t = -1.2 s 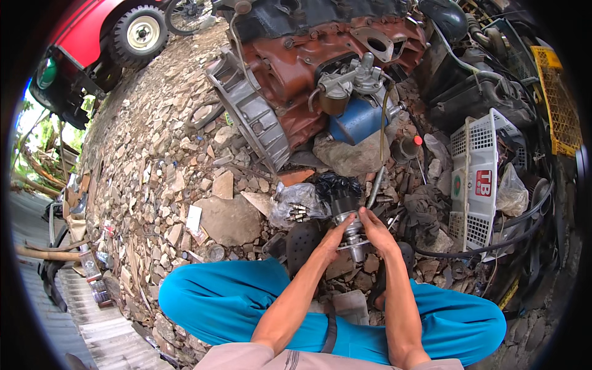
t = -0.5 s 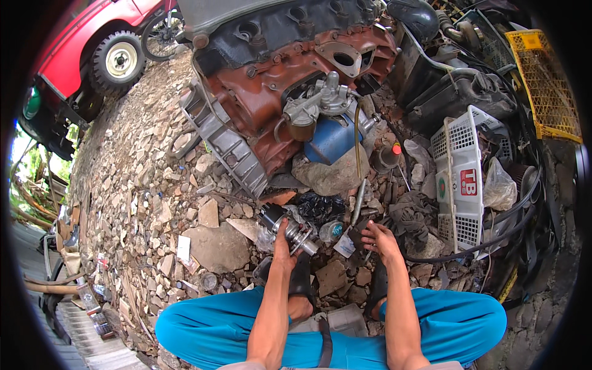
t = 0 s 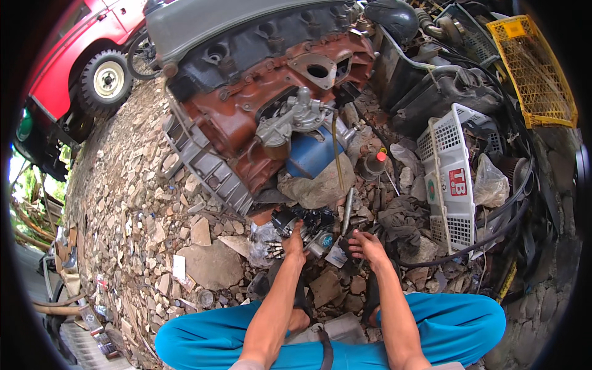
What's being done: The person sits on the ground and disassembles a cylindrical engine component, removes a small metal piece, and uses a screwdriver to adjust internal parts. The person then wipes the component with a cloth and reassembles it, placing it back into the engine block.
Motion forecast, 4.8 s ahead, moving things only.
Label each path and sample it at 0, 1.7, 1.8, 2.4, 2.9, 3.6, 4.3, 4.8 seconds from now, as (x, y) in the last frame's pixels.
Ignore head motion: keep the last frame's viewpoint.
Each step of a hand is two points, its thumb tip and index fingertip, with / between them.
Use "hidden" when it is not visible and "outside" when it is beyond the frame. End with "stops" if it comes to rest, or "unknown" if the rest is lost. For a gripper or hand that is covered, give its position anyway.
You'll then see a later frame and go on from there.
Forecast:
cylindrical metal engine component with black cap: (297, 231) (312, 221) (312, 221) hidden hidden hidden hidden hidden
long metal socket wrench: (348, 211) (357, 204) (354, 205) (360, 210) stops
left hand: (302, 221)/(291, 231) (321, 219)/(307, 215) (319, 218)/(305, 215) (310, 196)/(302, 192) (328, 134)/(305, 124) (318, 97)/(310, 100) (315, 99)/(306, 101) (318, 98)/(314, 99)
right hand: (355, 230)/(353, 235) (356, 219)/(364, 213) (357, 218)/(364, 213) (374, 194)/(380, 187) (371, 137)/(380, 116) (342, 96)/(335, 80) (341, 96)/(335, 82) (333, 76)/(328, 71)

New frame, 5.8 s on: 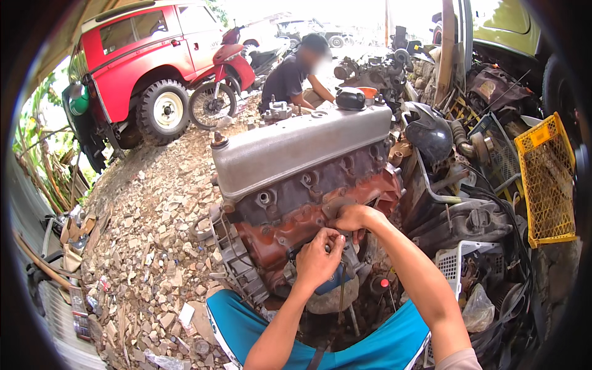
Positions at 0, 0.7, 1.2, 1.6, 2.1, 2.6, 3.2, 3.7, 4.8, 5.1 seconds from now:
plastic bottle with red cap: (381, 284) (381, 284) (381, 284) (381, 284) (381, 284) (378, 285) (407, 252) (392, 226) (367, 217) (395, 226)
left hand: (342, 238)/(335, 238) (338, 238)/(333, 238) (340, 239)/(334, 238) (343, 245)/(334, 240) (343, 250)/(333, 245) (344, 251)/(337, 244) (345, 254)/(339, 246) (346, 260)/(343, 247) stops
right hand: (328, 223)/(339, 232) (335, 224)/(344, 230) (335, 224)/(345, 230) (340, 235)/(340, 220) (372, 240)/(370, 230) (373, 299)/(383, 274) (406, 242)/(412, 240) (383, 234)/(392, 206) (379, 229)/(377, 206) (389, 239)/(399, 217)

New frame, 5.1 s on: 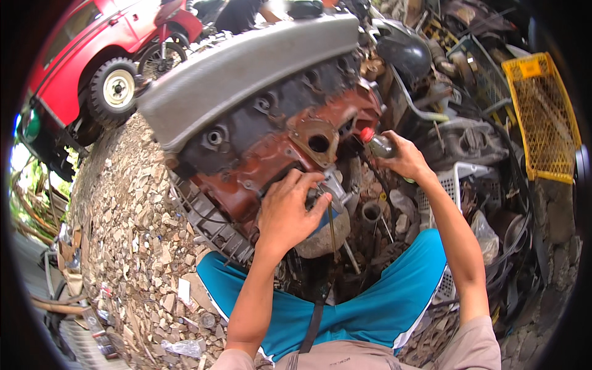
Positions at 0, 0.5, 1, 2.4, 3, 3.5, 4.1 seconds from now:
plastic bottle with red cap: (381, 146) (376, 201) (370, 210) (370, 210) (370, 210) (370, 210) hidden
thin flat metal scraper tool: hidden hidden hidden hidden (381, 216) (349, 145) (339, 165)
left hand: (328, 198)/(320, 178) (323, 198)/(314, 183) (349, 265)/(356, 258) (350, 252)/(353, 237) (354, 263)/(358, 251) (303, 195)/(286, 168) (318, 220)/(296, 183)
right hand: (376, 162)/(383, 137) (368, 206)/(374, 190) (365, 273)/(367, 274) (357, 278)/(366, 273) (390, 239)/(388, 239) (321, 140)/(320, 128) (319, 149)/(313, 141)

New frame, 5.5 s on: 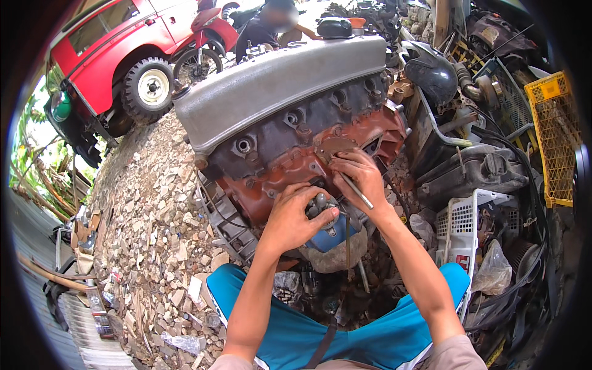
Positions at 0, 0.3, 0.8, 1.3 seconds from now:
thin flat metal scraper tool: (356, 191) (373, 166) (363, 188) (369, 178)
right hand: (342, 171)/(340, 162) (354, 156)/(354, 145) (343, 172)/(342, 162) (349, 165)/(346, 154)

